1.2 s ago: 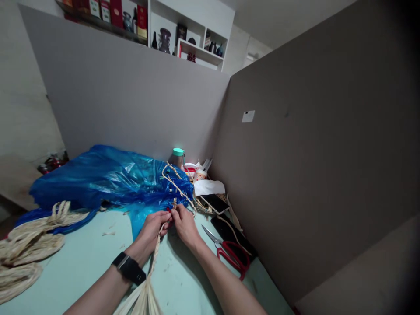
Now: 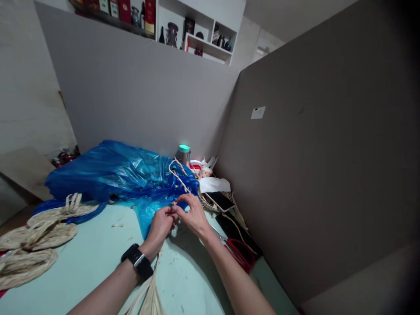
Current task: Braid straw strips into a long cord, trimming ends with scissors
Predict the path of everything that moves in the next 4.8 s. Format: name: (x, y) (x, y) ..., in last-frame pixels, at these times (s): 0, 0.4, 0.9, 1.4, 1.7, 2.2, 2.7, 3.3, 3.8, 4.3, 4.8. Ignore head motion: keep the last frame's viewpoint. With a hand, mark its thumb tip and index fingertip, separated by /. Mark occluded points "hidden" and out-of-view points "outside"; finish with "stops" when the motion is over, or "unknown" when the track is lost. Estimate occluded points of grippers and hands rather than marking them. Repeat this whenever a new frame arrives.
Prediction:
braided straw cord: (173, 208) (178, 209) (176, 203) (176, 206) (173, 209) (168, 186) (160, 169) (180, 176) (178, 170) (178, 183) (183, 189)
red string: (175, 205) (182, 202) (179, 206) (185, 206) (184, 206) (178, 193) (179, 205) (182, 226) (182, 226) (182, 226) (178, 217)
left hand: (179, 214)/(177, 215) (181, 209)/(179, 210) (177, 212)/(177, 209) (176, 209)/(174, 204) (178, 206)/(177, 209) (165, 184)/(168, 185) (152, 172)/(150, 177) (172, 195)/(174, 195) (173, 204)/(175, 207) (171, 209)/(172, 212) (178, 207)/(181, 210)
right hand: (178, 206)/(177, 204) (189, 203)/(188, 207) (172, 215)/(180, 196) (192, 213)/(187, 206) (190, 209)/(185, 210) (182, 201)/(179, 205) (176, 196)/(179, 178) (199, 150)/(197, 150) (191, 142)/(185, 141) (200, 161)/(190, 152) (185, 224)/(184, 222)

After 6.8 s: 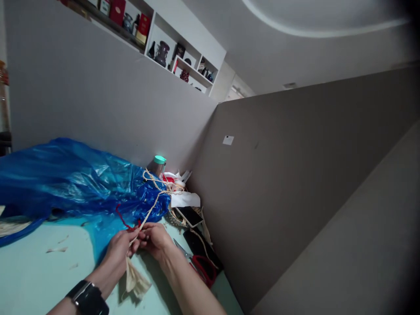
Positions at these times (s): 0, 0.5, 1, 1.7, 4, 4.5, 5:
braided straw cord: (155, 203) (153, 203) (151, 205) (149, 208) hidden hidden (142, 204)
red string: (127, 225) (124, 224) (133, 226) (142, 234) (141, 224) stops
left hand: (141, 228)/(138, 236) (139, 221)/(142, 221) unknown
right hand: (137, 236)/(135, 230) (135, 236)/(137, 227) (142, 236)/(140, 230) (148, 241)/(146, 246) (130, 229)/(133, 236) (132, 233)/(136, 234) (141, 237)/(139, 235)

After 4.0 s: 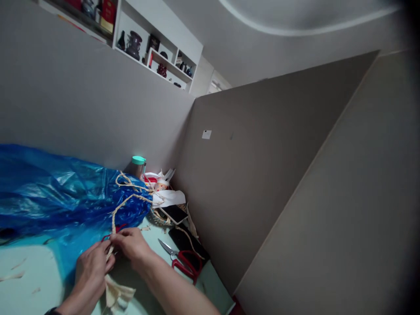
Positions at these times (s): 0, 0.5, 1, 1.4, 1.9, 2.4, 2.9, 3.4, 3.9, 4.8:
red string: (118, 230) (119, 228) (119, 229) (122, 238) (125, 236) (118, 238) (125, 236) (131, 242) stops
right hand: (106, 238)/(110, 244) (109, 242)/(114, 241) (119, 244)/(116, 242) (125, 243)/(126, 249) (128, 235)/(131, 242) (126, 239)/(130, 247) (138, 232)/(136, 231) (111, 269)/(113, 272) (123, 265)/(118, 269) (121, 261)/(117, 279)

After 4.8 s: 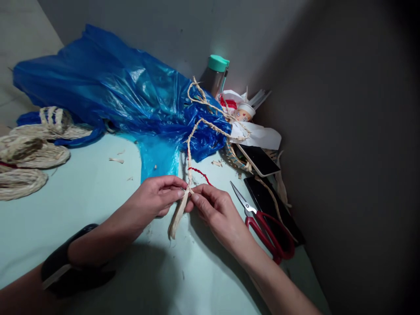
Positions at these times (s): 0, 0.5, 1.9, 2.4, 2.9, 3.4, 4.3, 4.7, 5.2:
braided straw cord: (191, 136) (192, 136) (190, 133) (193, 133) (191, 131) (190, 135) (190, 135) (183, 136) (177, 137)
left hand: (189, 189)/(190, 190) (190, 190)/(187, 188) (190, 189)/(193, 191) (192, 193)/(195, 190) (189, 191)/(190, 195) (194, 195)/(187, 196) (191, 193)/(178, 195) (189, 190)/(182, 198) (180, 194)/(177, 203)
right hand: (191, 193)/(186, 209) (191, 195)/(188, 210) (184, 224)/(173, 207) (196, 192)/(192, 191) (187, 198)/(182, 193) (185, 201)/(182, 196) (195, 225)/(186, 206) (202, 208)/(195, 207) (193, 205)/(193, 215)

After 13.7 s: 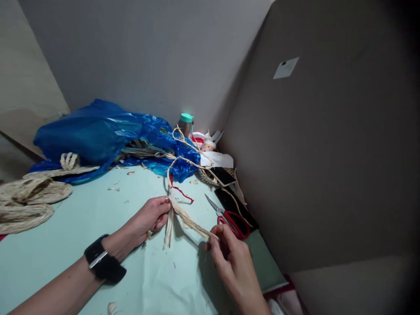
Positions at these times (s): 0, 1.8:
flat straw strip: (190, 222) (176, 201)
left hand: (176, 204)/(173, 211) (179, 205)/(181, 199)
right hand: (210, 236)/(209, 246) (183, 206)/(181, 208)

